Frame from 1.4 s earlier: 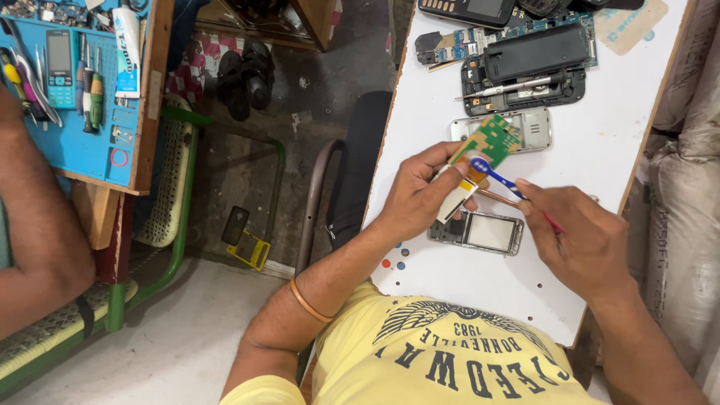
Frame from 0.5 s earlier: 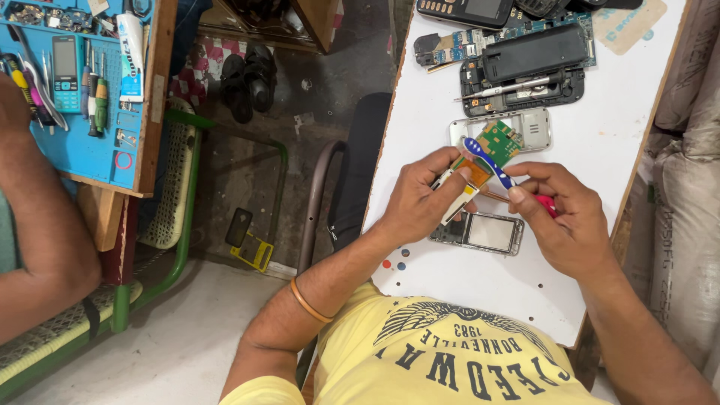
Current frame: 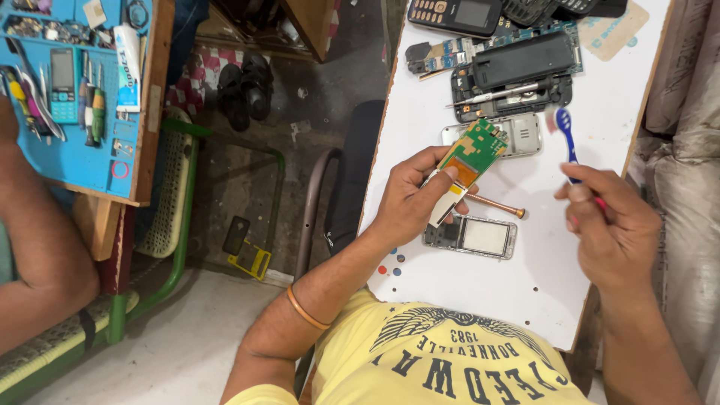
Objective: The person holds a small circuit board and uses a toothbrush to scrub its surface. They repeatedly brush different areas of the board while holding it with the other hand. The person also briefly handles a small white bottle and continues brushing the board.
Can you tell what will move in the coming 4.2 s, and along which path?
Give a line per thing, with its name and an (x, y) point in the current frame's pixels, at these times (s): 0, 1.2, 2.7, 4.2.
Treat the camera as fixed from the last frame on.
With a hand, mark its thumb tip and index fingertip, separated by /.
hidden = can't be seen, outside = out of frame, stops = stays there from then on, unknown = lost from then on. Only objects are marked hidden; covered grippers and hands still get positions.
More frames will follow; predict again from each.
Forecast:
green circuit board with white display: (465, 169) (471, 173) (455, 156) (454, 150)
blue and pink toothbrush: (577, 180) (525, 118) (537, 121) (535, 126)
left hand: (452, 170)/(469, 155) (458, 171)/(470, 160) (451, 163)/(459, 144) (444, 161)/(454, 136)
right hand: (572, 189)/(567, 168) (506, 158)/(510, 130) (513, 159)/(523, 135) (521, 155)/(522, 142)

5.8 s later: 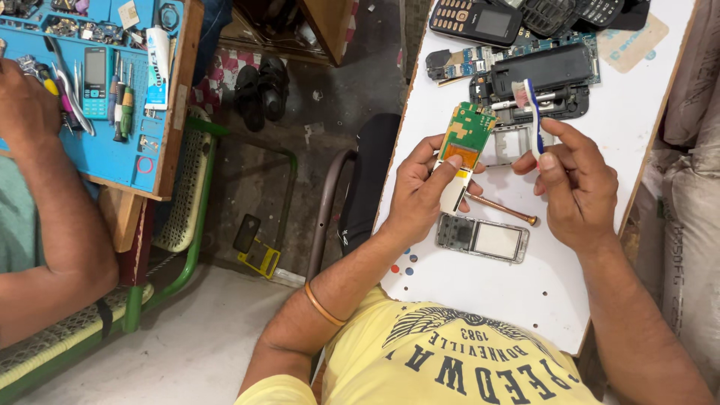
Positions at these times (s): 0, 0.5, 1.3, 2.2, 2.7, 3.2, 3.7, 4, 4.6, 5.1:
green circuit board with white display: (462, 153) (463, 155) (467, 157) (462, 156) (484, 174) stops
blue and pink toothbrush: (539, 144) (543, 142) (545, 140) (543, 143) (571, 144) (563, 153) (553, 153) stops
left hand: (455, 159)/(464, 140) (456, 160)/(465, 142) (459, 159)/(471, 143) (452, 155)/(467, 142) (475, 175)/(489, 165) stops
right hand: (546, 157)/(546, 125) (553, 153)/(554, 113) (557, 154)/(555, 116) (552, 157)/(553, 123) (549, 159)/(563, 130) (540, 165)/(553, 135) (533, 167)/(544, 136) stops

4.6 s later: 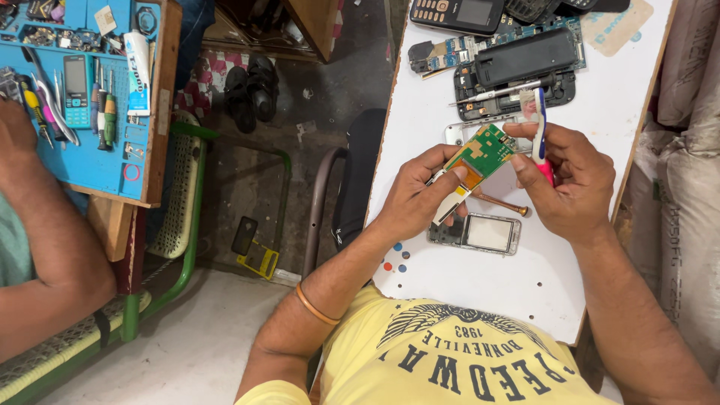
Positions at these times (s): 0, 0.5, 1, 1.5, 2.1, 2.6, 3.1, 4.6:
green circuit board with white display: (469, 171) (468, 171) (469, 171) (468, 173) (473, 170) (472, 168) (456, 151) (474, 163)
blue and pink toothbrush: (539, 146) (536, 146) (541, 145) (548, 148) (552, 149) (548, 147) (533, 145) (520, 180)
left hand: (461, 170)/(477, 162) (461, 170)/(475, 163) (461, 169)/(477, 161) (461, 170)/(474, 163) (466, 170)/(479, 160) (459, 164)/(478, 156) (439, 149)/(459, 130) (462, 164)/(478, 146)
right hand: (516, 161)/(528, 128) (514, 160)/(525, 128) (515, 161)/(529, 134) (516, 163)/(537, 136) (520, 160)/(546, 137) (521, 163)/(544, 132) (523, 157)/(525, 136) (520, 192)/(515, 169)

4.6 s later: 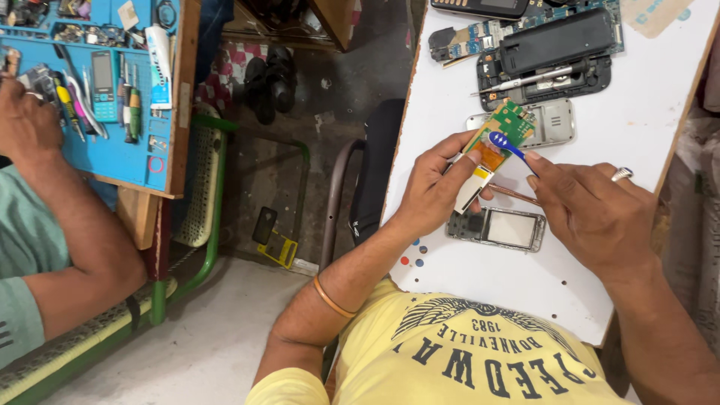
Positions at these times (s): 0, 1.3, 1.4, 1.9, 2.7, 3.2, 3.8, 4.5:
green circuit board with white display: (489, 153) (522, 177) (523, 185) (529, 181) (513, 204) (493, 211) (518, 192) (452, 164)
blue and pink toothbrush: (538, 170) (550, 174) (543, 180) (548, 169) (534, 189) (511, 198) (535, 181) (524, 171)
left hand: (476, 154)/(493, 135) (498, 186)/(477, 116) (514, 189)/(490, 117) (177, 168)/(132, 137) (50, 147)/(2, 113) outside (472, 221)/(463, 164) (439, 167)/(440, 161)
right hand: (537, 182)/(532, 158) (545, 195)/(534, 199) (546, 196)/(532, 199) (551, 188)/(539, 188) (536, 206)/(534, 223) (515, 218)/(507, 227) (534, 196)/(515, 199) (512, 192)/(524, 147)

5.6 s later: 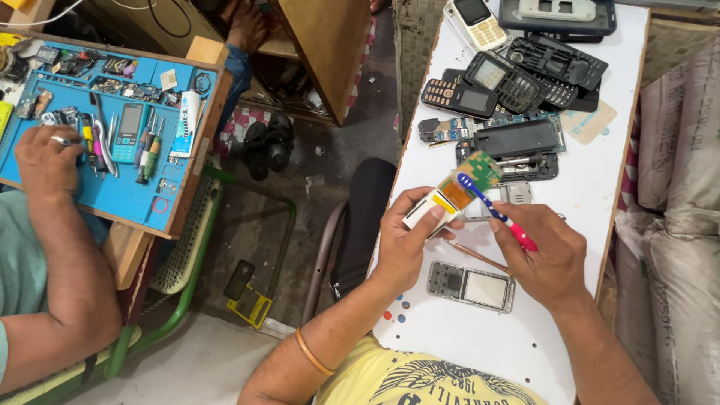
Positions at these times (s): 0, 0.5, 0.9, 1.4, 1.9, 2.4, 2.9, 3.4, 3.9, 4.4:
green circuit board with white display: (453, 195) (452, 195) (453, 201) (444, 192) (443, 192) (466, 210) (471, 218) (478, 228) (470, 231) (476, 235)
blue and pink toothbrush: (498, 215) (494, 219) (502, 205) (486, 217) (494, 219) (529, 183) (526, 184) (528, 189) (514, 194) (518, 190)
left hand: (436, 208)/(438, 192) (436, 210)/(436, 198) (439, 214)/(438, 202) (429, 209)/(429, 196) (426, 207)/(426, 194) (447, 224)/(451, 210) (450, 224)/(454, 205) (461, 234)/(465, 220) (467, 237)/(471, 231) (457, 228)/(473, 228)
right hand: (492, 223)/(497, 202) (495, 219)/(498, 206) (497, 214)/(500, 202) (491, 221)/(494, 210) (493, 222)/(495, 210) (530, 204)/(529, 184) (517, 222)/(526, 195) (521, 224)/(529, 202) (508, 227)/(514, 205) (511, 221)/(519, 196)

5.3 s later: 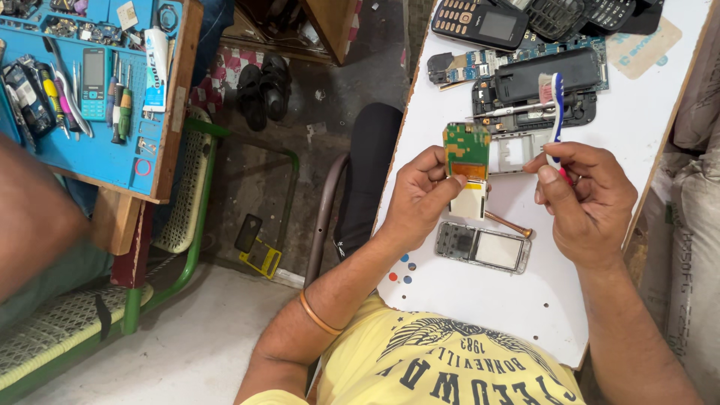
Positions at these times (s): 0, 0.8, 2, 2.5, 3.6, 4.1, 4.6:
green circuit board with white display: (468, 171) (470, 160) (480, 160) (474, 162) (484, 188) stops
blue and pink toothbrush: (555, 142) (550, 143) (496, 179) (547, 159) (565, 140) stops
left hand: (462, 179)/(468, 166) (454, 166)/(468, 149) (460, 165)/(478, 150) (453, 162)/(469, 140) (463, 179)/(482, 166) stops
right hand: (547, 170)/(553, 154) (540, 173)/(553, 145) (497, 187)/(501, 159) (533, 165)/(549, 135) (536, 161)/(534, 141) stops

